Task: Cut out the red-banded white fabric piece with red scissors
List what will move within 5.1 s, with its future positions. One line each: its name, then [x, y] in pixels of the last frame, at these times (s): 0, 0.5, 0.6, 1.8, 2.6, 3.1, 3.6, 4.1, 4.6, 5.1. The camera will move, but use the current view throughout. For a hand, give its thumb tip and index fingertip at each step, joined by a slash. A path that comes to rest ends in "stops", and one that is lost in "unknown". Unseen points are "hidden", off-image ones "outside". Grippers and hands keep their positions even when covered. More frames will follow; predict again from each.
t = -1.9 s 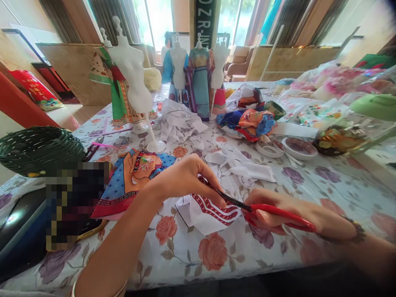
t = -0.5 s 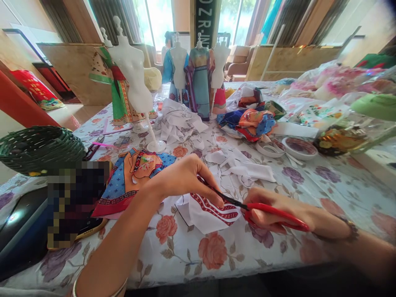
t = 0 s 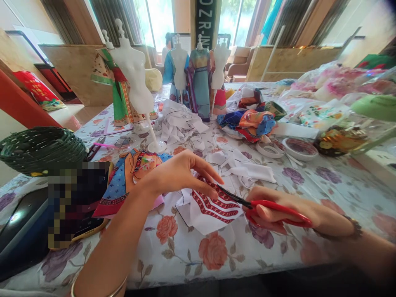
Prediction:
left hand: [221, 199]/[223, 187] [218, 187]/[218, 180] [218, 186]/[218, 180] [225, 189]/[233, 166] [226, 190]/[230, 178] [233, 192]/[226, 185] [233, 194]/[226, 187] [235, 195]/[226, 186] [233, 195]/[227, 187] [230, 196]/[226, 186]
right hand: [255, 206]/[286, 232] [255, 203]/[284, 233] [256, 203]/[286, 232] [257, 198]/[275, 226] [256, 198]/[282, 227] [253, 201]/[279, 230] [253, 202]/[276, 231] unknown

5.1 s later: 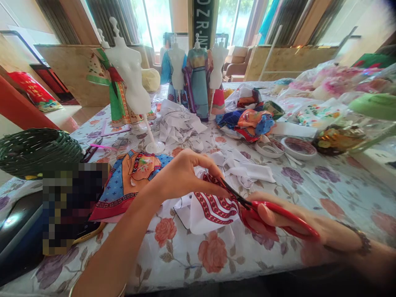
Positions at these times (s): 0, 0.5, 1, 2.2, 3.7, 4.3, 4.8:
left hand: [229, 197]/[225, 188] [228, 197]/[224, 185] [229, 199]/[227, 187] [227, 191]/[225, 178] [225, 191]/[220, 184] [228, 189]/[226, 180] [227, 192]/[222, 186]
right hand: [257, 210]/[270, 231] [257, 207]/[270, 232] [256, 206]/[267, 229] [256, 207]/[267, 229] [262, 213]/[274, 238] [259, 211]/[262, 228] [263, 211]/[288, 241]

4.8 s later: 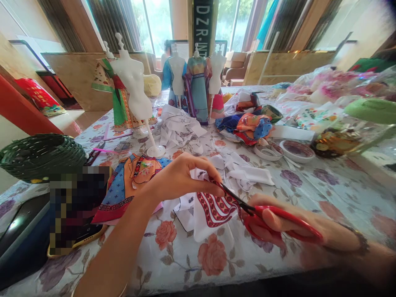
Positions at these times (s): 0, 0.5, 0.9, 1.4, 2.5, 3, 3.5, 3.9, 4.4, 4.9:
left hand: [225, 194]/[220, 189] [224, 194]/[217, 188] [225, 192]/[218, 186] [222, 191]/[219, 186] [225, 194]/[225, 184] [230, 201]/[230, 192] [235, 206]/[236, 198] [233, 204]/[233, 198] [231, 202]/[229, 197] [231, 203]/[230, 199]
right hand: [259, 213]/[285, 243] [259, 213]/[282, 240] [259, 210]/[282, 240] [257, 208]/[275, 236] [257, 207]/[275, 235] [255, 208]/[279, 236] unknown

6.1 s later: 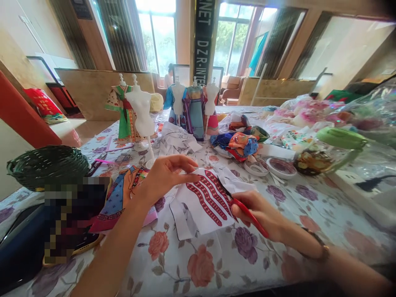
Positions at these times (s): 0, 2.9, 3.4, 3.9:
white fabric piece with red bands: [204, 200] [218, 211] [215, 215] [215, 214]
left hand: [203, 179]/[197, 169] [230, 193]/[227, 179] [225, 197]/[222, 181] [222, 191]/[222, 172]

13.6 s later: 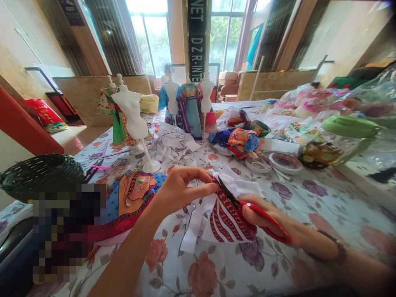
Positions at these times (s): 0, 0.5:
left hand: [219, 186]/[216, 188] [218, 186]/[207, 186]

